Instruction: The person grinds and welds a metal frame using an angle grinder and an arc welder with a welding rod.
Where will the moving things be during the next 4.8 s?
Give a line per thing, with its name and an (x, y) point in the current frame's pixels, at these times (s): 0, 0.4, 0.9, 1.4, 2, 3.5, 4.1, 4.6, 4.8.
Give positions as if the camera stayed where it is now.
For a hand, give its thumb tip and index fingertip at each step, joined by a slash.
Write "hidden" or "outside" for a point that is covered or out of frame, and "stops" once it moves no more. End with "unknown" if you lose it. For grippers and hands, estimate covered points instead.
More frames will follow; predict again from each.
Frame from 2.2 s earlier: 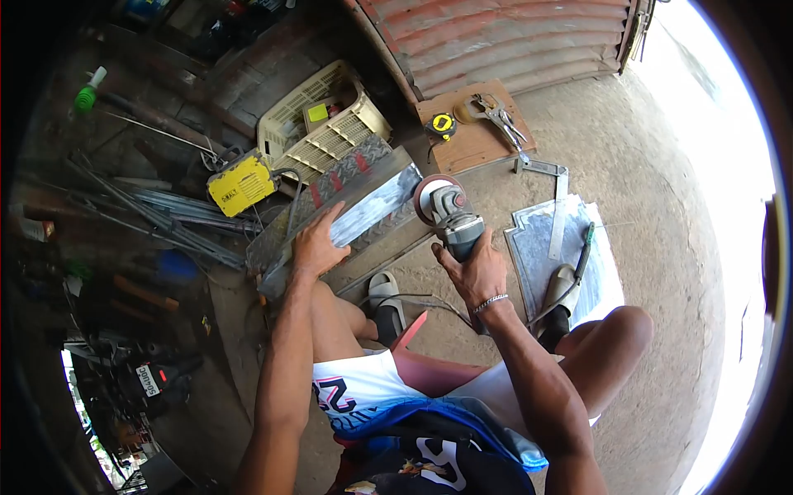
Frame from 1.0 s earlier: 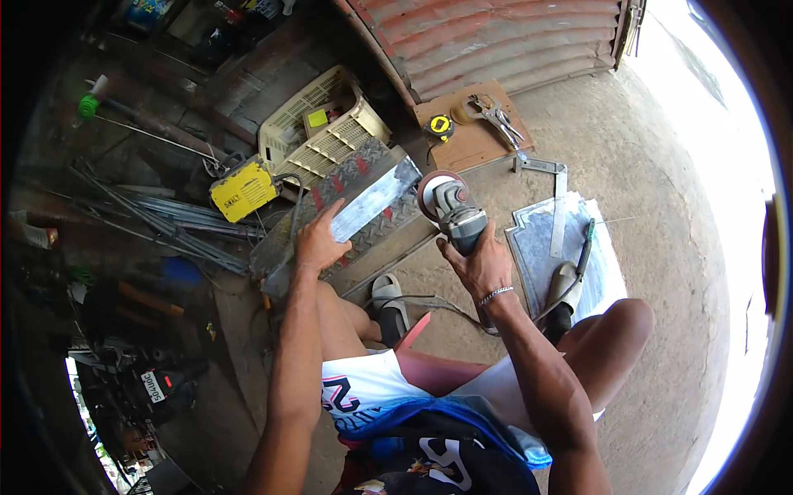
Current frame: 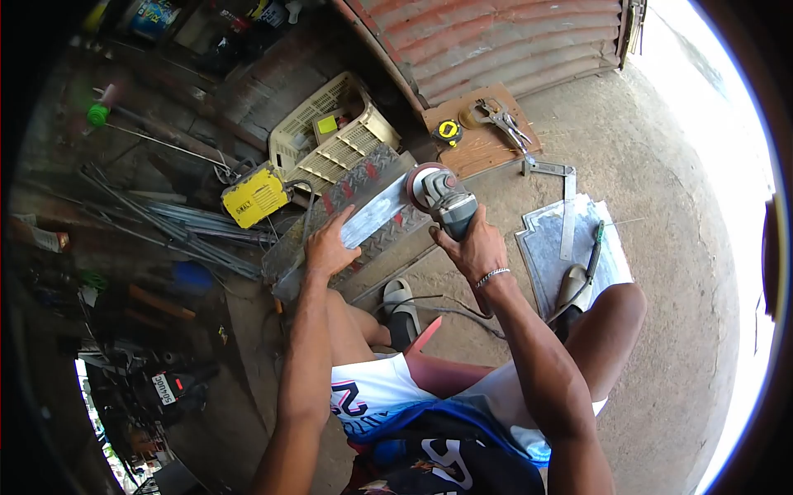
angle grinder: (455, 212) (483, 218) (464, 208) (456, 205) (459, 211) (459, 214) (458, 213) (460, 215) (470, 216)
long galvanized metal frame piece: (358, 219) (349, 212) (343, 213) stops
left hand: (356, 249)/(351, 206) (335, 245)/(338, 201) stops
right hand: (435, 231)/(475, 218) (465, 210)/(475, 224) (444, 195)/(452, 215) (435, 197)/(452, 211) (438, 203)/(454, 217) (439, 205)/(453, 222) (437, 204)/(454, 220) (438, 207)/(459, 215) (450, 209)/(465, 213)

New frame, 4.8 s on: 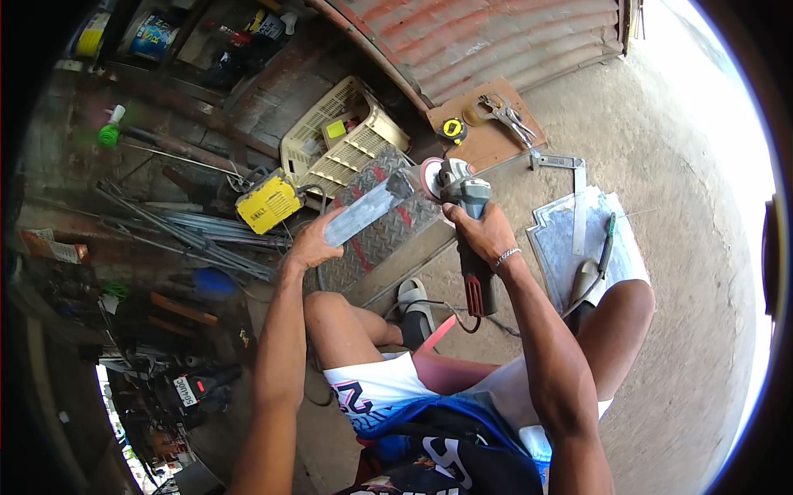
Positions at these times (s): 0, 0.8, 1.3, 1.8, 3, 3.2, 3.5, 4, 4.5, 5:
angle grinder: (468, 214) (461, 208) (463, 211) (435, 260) (480, 243) (470, 248) (463, 233) (479, 241) (469, 228) (470, 216)
long galvanized metal frame piece: (348, 219) (355, 231) (354, 227) (356, 233) stops
right hand: (446, 209)/(465, 212) (439, 204)/(460, 219) (435, 220)/(471, 211) (424, 285)/(459, 259) (455, 249)/(482, 244) (448, 256)/(473, 248) (437, 244)/(467, 232) (455, 246)/(475, 256) (447, 225)/(465, 243) (448, 212)/(466, 226)

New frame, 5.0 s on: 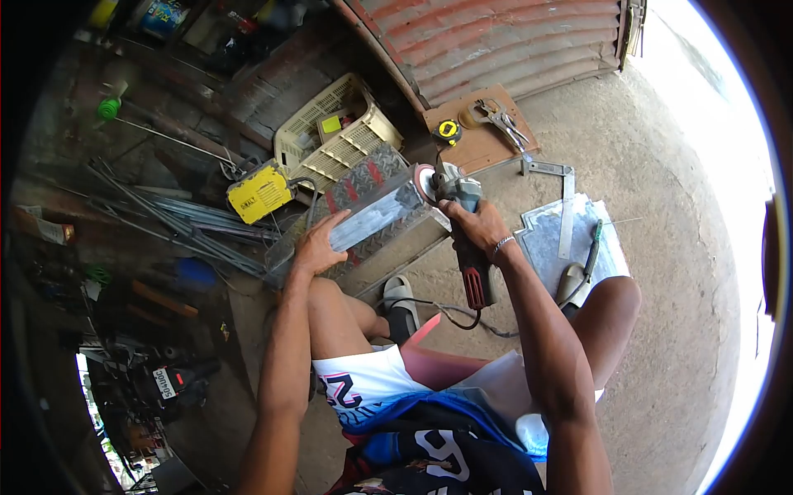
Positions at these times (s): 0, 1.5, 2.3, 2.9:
angle grinder: (465, 212) (471, 233) (480, 235) (493, 238)
long galvanized metal frame piece: (352, 225) (351, 223) (352, 221) (348, 210)
left hand: (342, 251)/(347, 209) (344, 252)/(347, 209) (343, 250)/(346, 208) (331, 239)/(337, 198)
right hand: (444, 206)/(460, 221) (449, 247)/(479, 232) (458, 245)/(489, 232) (472, 234)/(497, 233)

